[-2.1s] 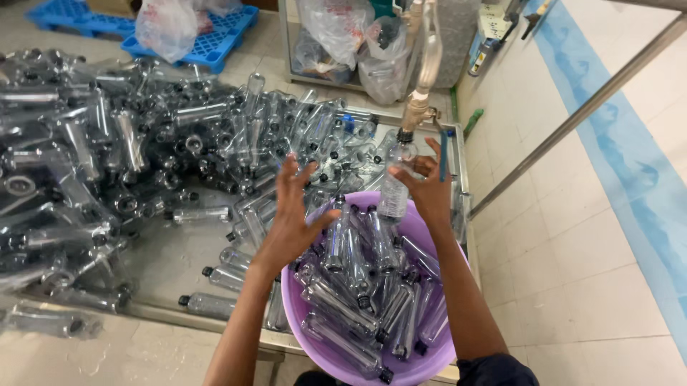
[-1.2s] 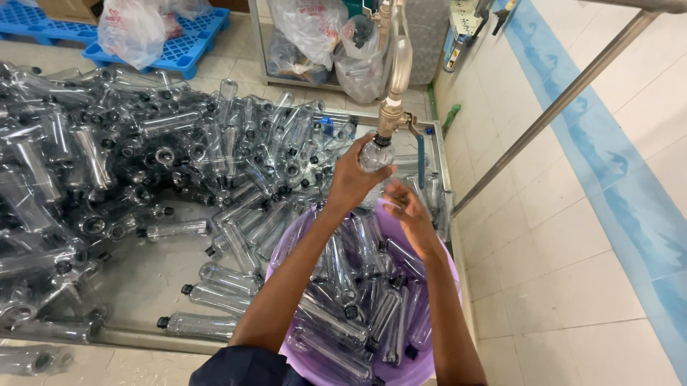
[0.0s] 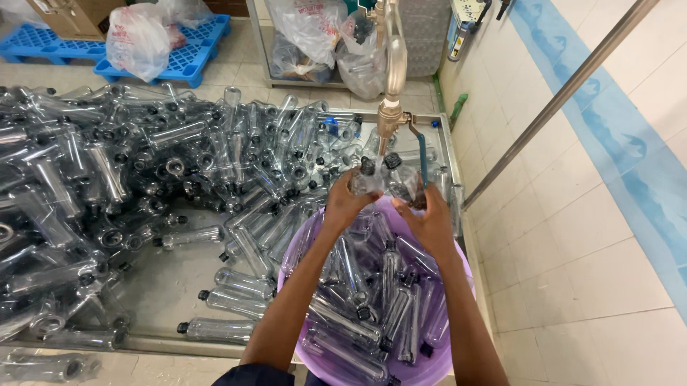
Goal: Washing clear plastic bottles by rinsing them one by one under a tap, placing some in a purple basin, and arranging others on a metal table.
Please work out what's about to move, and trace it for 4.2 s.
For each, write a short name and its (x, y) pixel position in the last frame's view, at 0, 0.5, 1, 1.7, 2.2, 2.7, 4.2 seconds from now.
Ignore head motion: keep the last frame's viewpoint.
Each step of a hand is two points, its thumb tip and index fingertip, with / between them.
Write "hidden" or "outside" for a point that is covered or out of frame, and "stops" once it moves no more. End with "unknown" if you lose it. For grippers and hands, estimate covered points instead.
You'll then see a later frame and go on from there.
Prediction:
clear bottle with black neck: (364, 182) (293, 198) (101, 382) outside hidden hidden hidden
clear bottle with black neck: (403, 182) (387, 186) (387, 189) (387, 190) (385, 182) (386, 187) (372, 184)
left hand: (381, 199)/(361, 171) (314, 203)/(285, 185) (129, 370)/(78, 385) outside unknown
right hand: (392, 209)/(414, 188) (372, 200)/(394, 181) (375, 201)/(398, 182) (374, 198)/(397, 179) (371, 194)/(398, 174) (373, 198)/(400, 178) (321, 253)/(338, 225)

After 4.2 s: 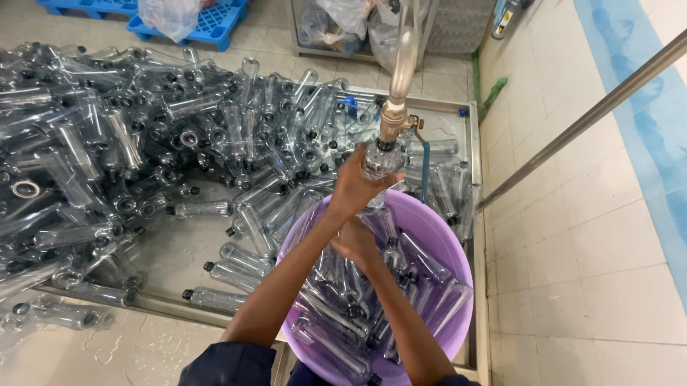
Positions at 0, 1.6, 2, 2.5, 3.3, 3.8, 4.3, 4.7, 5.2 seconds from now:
clear bottle with black neck: (380, 172) outside outside outside hidden hidden hidden hidden hidden
clear bottle with black neck: hidden (385, 190) (393, 192) (407, 182) (390, 169) (387, 174) stops
clear bottle with black neck: hidden hidden hidden hidden hidden hidden (414, 265) (448, 197) (448, 192)
left hand: (395, 184)/(373, 154) (118, 382)/outside outside outside (404, 200)/(368, 153) (404, 187)/(378, 159) (401, 187)/(374, 164) stops
right hand: (324, 234)/(344, 208) (379, 183)/(392, 171) (381, 174)/(382, 176) (400, 190)/(426, 171) (377, 198)/(426, 153) (370, 273)/(353, 263) (404, 290)/(413, 249) (437, 227)/(464, 196) (431, 207)/(455, 180)

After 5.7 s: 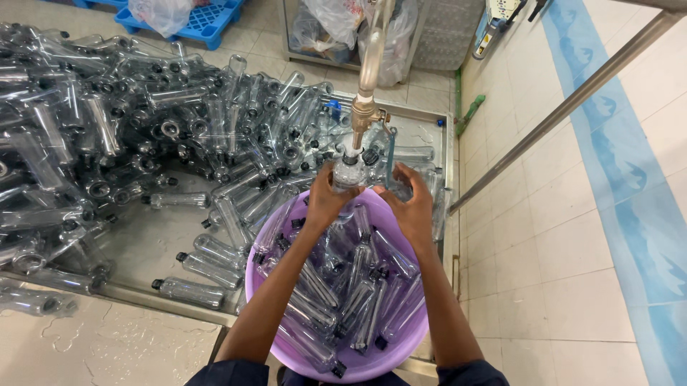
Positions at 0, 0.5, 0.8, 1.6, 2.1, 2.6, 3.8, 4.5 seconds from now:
clear bottle with black neck: (348, 177) (231, 209) (114, 293) outside hidden hidden hidden hidden
clear bottle with black neck: (384, 177) (351, 170) (366, 177) (379, 180) (362, 178) (362, 164) (353, 168) (356, 174)
clear bottle with black neck: hidden hidden hidden hidden hidden hidden (417, 213) (406, 177)
left hand: (365, 197)/(342, 173) (265, 219)/(237, 207) (146, 289)/(109, 289) outside (274, 229)/(246, 198) (386, 174)/(361, 146) (372, 176)/(348, 154) (373, 179)/(352, 159)
right hand: (378, 197)/(398, 173) (362, 177)/(375, 165) (375, 172)/(386, 166) (389, 173)/(392, 173) (361, 177)/(382, 167) (370, 211)/(389, 189) (419, 220)/(451, 198) (393, 186)/(410, 153)

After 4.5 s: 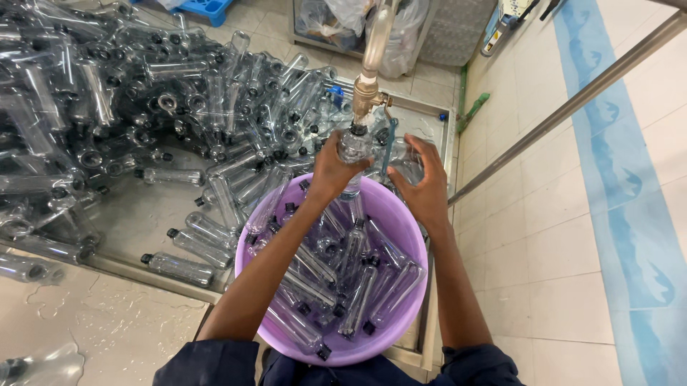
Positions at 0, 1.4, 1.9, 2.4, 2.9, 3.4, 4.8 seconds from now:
clear bottle with black neck: (353, 158) outside outside hidden hidden hidden hidden
clear bottle with black neck: (404, 163) hidden (377, 160) (357, 161) (364, 153) (361, 145) (364, 160)
left hand: (370, 164)/(350, 142) outside outside (97, 303)/(30, 313) (387, 172)/(366, 122) (380, 153)/(367, 118) (377, 167)/(362, 131)

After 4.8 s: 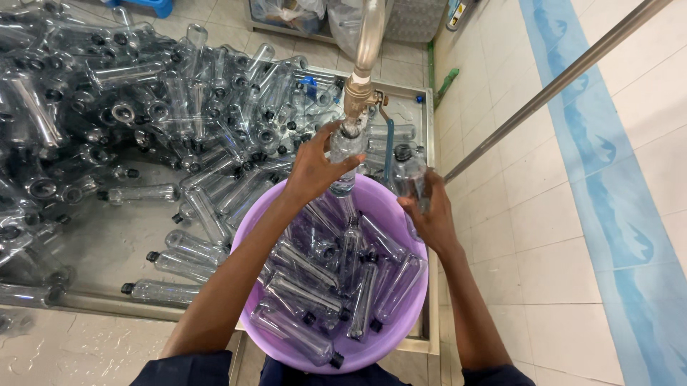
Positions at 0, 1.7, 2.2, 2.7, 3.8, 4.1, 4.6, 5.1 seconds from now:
clear bottle with black neck: (346, 159) outside outside hidden hidden hidden hidden hidden
clear bottle with black neck: (409, 184) hidden (358, 170) (350, 159) (346, 148) (342, 153) stops
clear bottle with black neck: (397, 292) (397, 292) (397, 292) (397, 292) (401, 282) (447, 243) (390, 161) (389, 154)
left hand: (360, 165)/(339, 128) outside outside (66, 371)/outside (360, 157)/(330, 129) (356, 160)/(325, 133) (351, 163)/(321, 137) (349, 169)/(327, 141)

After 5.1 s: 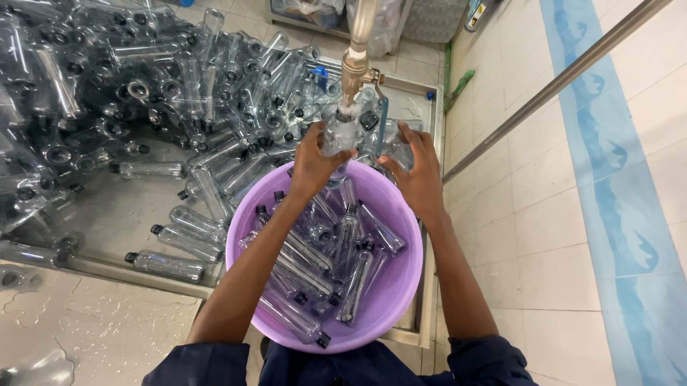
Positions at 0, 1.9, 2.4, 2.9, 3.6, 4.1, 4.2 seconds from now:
clear bottle with black neck: (340, 142) outside outside outside hidden hidden hidden
clear bottle with black neck: (391, 146) hidden (357, 151) (335, 148) (350, 127) stops
left hand: (350, 157)/(331, 129) outside outside outside (379, 144)/(356, 120) (368, 144)/(341, 124) (366, 143)/(339, 123)

